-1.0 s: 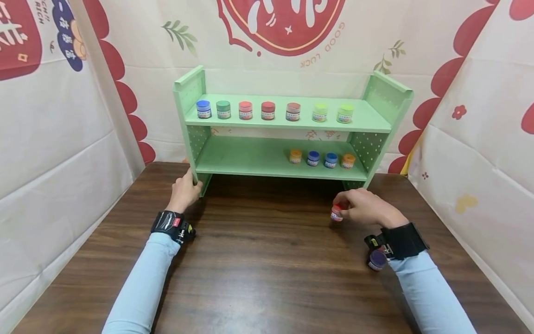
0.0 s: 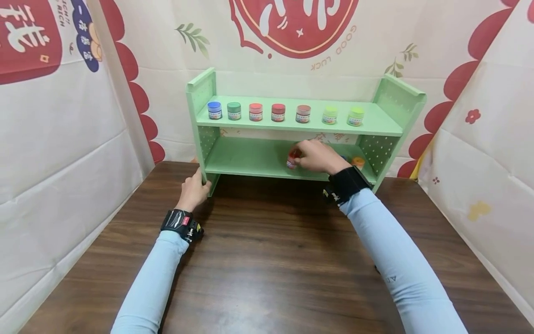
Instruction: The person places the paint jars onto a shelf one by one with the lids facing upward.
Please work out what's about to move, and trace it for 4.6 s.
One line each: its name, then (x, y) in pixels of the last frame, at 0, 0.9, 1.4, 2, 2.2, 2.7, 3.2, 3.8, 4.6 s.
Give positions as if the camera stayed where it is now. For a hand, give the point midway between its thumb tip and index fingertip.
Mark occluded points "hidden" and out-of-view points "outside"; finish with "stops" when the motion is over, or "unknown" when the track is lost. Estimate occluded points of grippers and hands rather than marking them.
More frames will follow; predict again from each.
right hand: (300, 159) (292, 156) (291, 157) (303, 158) (309, 168) (339, 196) (364, 213) (387, 231) (390, 236)

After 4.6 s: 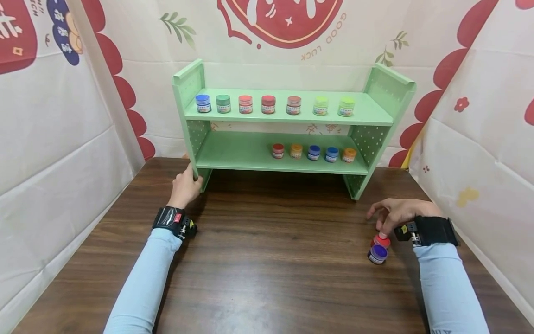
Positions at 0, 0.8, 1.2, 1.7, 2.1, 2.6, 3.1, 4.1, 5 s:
red paint jar: (381, 242) (357, 224) (352, 222) (347, 220) (347, 220) (345, 218) (345, 216) (323, 201) (263, 154)
right hand: (382, 226) (364, 214) (356, 216) (353, 217) (352, 220) (353, 217) (352, 214) (329, 199) (270, 152)

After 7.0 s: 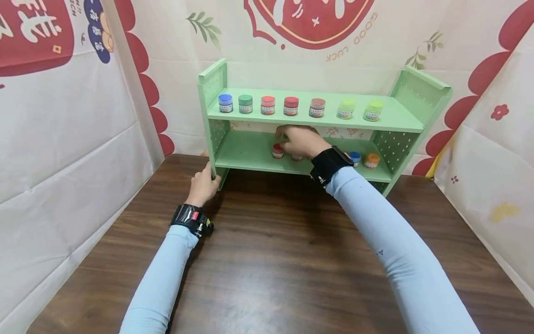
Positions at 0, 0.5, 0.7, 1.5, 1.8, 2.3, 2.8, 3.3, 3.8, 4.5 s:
purple paint jar: (398, 268) (398, 268) (398, 268) (398, 268) (398, 268) (399, 268) (397, 264) (374, 244) (364, 234) (361, 229)
right hand: (286, 142) (306, 166) (319, 186) (395, 243) (400, 246) (402, 257) (401, 253) (383, 235) (374, 231) (368, 228)

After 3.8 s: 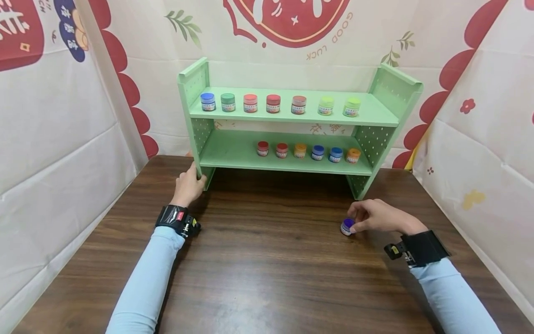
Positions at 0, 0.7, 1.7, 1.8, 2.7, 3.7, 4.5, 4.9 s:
purple paint jar: (347, 226) (344, 222) (341, 219) (341, 219) (340, 217) (339, 218) (289, 192) (251, 158)
right hand: (357, 223) (351, 220) (348, 219) (347, 219) (346, 215) (345, 216) (294, 191) (254, 159)

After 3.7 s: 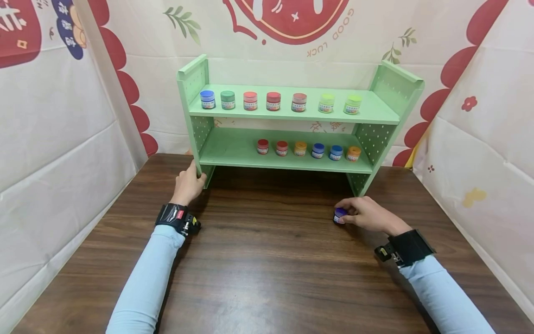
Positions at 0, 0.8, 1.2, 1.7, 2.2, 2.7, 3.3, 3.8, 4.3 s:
purple paint jar: (340, 216) (289, 191) (251, 156) (247, 145) (243, 145) stops
right hand: (345, 214) (294, 189) (254, 157) (252, 147) (250, 147) (249, 148) (254, 138) (289, 173) (312, 203)

